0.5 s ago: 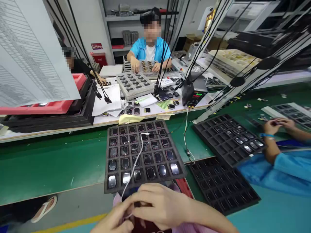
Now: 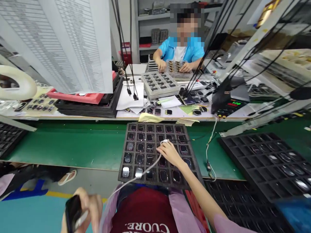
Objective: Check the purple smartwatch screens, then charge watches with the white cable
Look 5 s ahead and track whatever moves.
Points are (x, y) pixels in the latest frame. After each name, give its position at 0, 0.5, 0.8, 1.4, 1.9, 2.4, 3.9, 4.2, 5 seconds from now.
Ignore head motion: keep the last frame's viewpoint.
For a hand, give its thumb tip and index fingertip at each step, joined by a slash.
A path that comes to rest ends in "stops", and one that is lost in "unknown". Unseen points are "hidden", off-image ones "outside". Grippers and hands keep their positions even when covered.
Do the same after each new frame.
white cable with black charging dock: (74, 212) (128, 145) (130, 141) (128, 137) (133, 146) (134, 151) (137, 143) stops
purple smartwatch: (133, 127) (133, 127) (133, 127) (134, 126) (136, 143) (136, 148) (132, 125) stops
purple smartwatch: (141, 128) (141, 128) (141, 128) (141, 128) (141, 128) (141, 128) (142, 127) (142, 129) (140, 144)

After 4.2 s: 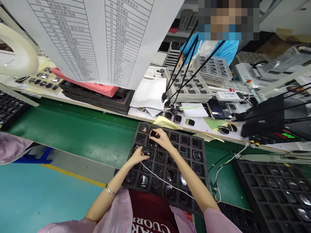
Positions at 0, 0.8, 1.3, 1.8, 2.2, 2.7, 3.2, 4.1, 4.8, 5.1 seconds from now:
white cable with black charging dock: (146, 150) (146, 153) (149, 158) (150, 163) (151, 168) (152, 171) (152, 176) (153, 176) (153, 147) (154, 151)
purple smartwatch: (154, 134) (150, 152) (153, 155) (153, 160) (154, 166) (156, 169) (155, 173) (156, 174) (158, 133) (156, 132)
left hand: (150, 151)/(150, 150) (149, 152)/(150, 151) (155, 159)/(153, 157) (154, 161)/(153, 160) (156, 169)/(155, 166) (162, 174)/(159, 164) (158, 174)/(157, 169) (158, 173)/(156, 173) (158, 149)/(156, 148) (159, 157)/(156, 150)
right hand: (150, 137)/(150, 131) (147, 154)/(146, 146) (152, 159)/(151, 148) (152, 164)/(150, 153) (154, 170)/(152, 158) (154, 173)/(153, 160) (153, 179)/(152, 166) (154, 179)/(154, 166) (154, 135)/(155, 130) (160, 135)/(160, 131)

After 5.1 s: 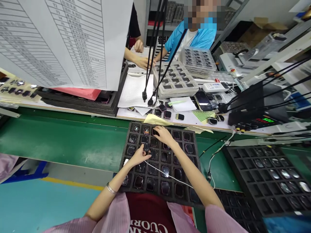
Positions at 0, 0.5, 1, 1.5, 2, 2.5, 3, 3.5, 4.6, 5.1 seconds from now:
purple smartwatch: (156, 132) (150, 145) (148, 148) (148, 150) (148, 150) (151, 148) stops
left hand: (152, 156)/(149, 149) (152, 155)/(150, 147) (148, 149)/(149, 148) (148, 150)/(148, 151) (149, 150)/(149, 150) (152, 149)/(152, 147) stops
right hand: (151, 132)/(151, 129) (149, 148)/(147, 139) (147, 152)/(144, 144) (146, 153)/(144, 145) (147, 153)/(145, 145) (150, 152)/(148, 144) stops

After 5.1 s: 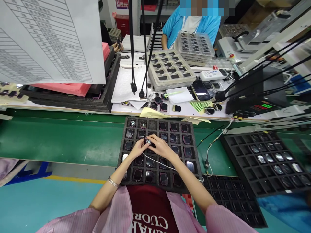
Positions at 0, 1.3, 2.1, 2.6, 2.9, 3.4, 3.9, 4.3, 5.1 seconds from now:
white cable with black charging dock: (147, 144) (154, 174) (149, 186) (148, 183) (149, 153) (154, 147) (152, 151) (151, 152) (155, 155)
purple smartwatch: (148, 142) (168, 171) (152, 182) (149, 179) (159, 135) (152, 125) stops
purple smartwatch: (163, 126) (163, 126) (163, 126) (163, 126) (163, 126) (164, 126) (156, 148) (155, 150) (157, 153)
left hand: (150, 143)/(151, 140) (159, 186)/(159, 183) (154, 185)/(155, 176) (154, 180)/(153, 177) (155, 157)/(153, 156) (159, 151)/(158, 148) (159, 154)/(156, 149) (156, 149)/(154, 154) (161, 154)/(160, 153)
right hand: (149, 146)/(145, 138) (162, 181)/(163, 162) (152, 187)/(148, 175) (150, 184)/(147, 172) (154, 139)/(155, 130) (161, 127)/(160, 123) (155, 153)/(153, 145) (153, 153)/(151, 145) (157, 157)/(155, 146)

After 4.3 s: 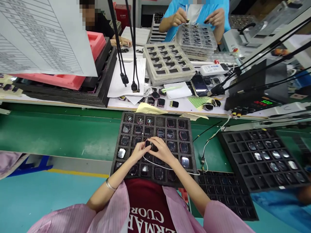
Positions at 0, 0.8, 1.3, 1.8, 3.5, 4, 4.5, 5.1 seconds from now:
white cable with black charging dock: (147, 147) (150, 150) (152, 148) (155, 140) (154, 142) (152, 141) (150, 141) (155, 147)
purple smartwatch: (151, 145) (152, 147) (154, 145) (162, 129) (160, 121) stops
purple smartwatch: (171, 122) (171, 122) (171, 122) (171, 122) (157, 139) (154, 138) (151, 138) (157, 145)
left hand: (152, 144)/(150, 148) (155, 149)/(155, 148) (156, 146)/(157, 145) (161, 143)/(159, 139) (159, 141)/(159, 143) unknown
right hand: (149, 148)/(147, 140) (152, 152)/(150, 141) (154, 149)/(151, 139) (159, 133)/(158, 124) (157, 145)/(156, 137) unknown

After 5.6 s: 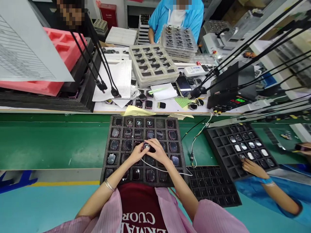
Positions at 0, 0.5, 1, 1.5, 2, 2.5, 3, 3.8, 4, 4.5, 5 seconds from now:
purple smartwatch: (147, 146) (160, 124) stops
purple smartwatch: (171, 123) (171, 125) (171, 130) (149, 145) (148, 146) (164, 134) (171, 124) stops
purple smartwatch: (172, 135) (172, 135) (172, 135) (172, 135) (172, 135) (173, 135) (174, 135) (149, 147) (149, 147) (148, 148) (165, 139)
left hand: (149, 148)/(149, 145) (153, 149)/(151, 145) (152, 150)/(151, 146) (149, 145)/(149, 146) (148, 146)/(148, 147) (152, 150)/(151, 145) (153, 153)/(151, 147) (150, 148)/(151, 146) (150, 148)/(150, 147) (149, 149)/(150, 147) (153, 154)/(152, 148)
right hand: (146, 150)/(145, 141) (164, 126)/(164, 120) (162, 133)/(164, 126) (146, 149)/(145, 141) (145, 150)/(145, 142) (160, 137)/(162, 129) (172, 135)/(171, 131) (148, 150)/(145, 142) (148, 150)/(146, 142) (147, 151)/(146, 143) (162, 143)/(163, 135)

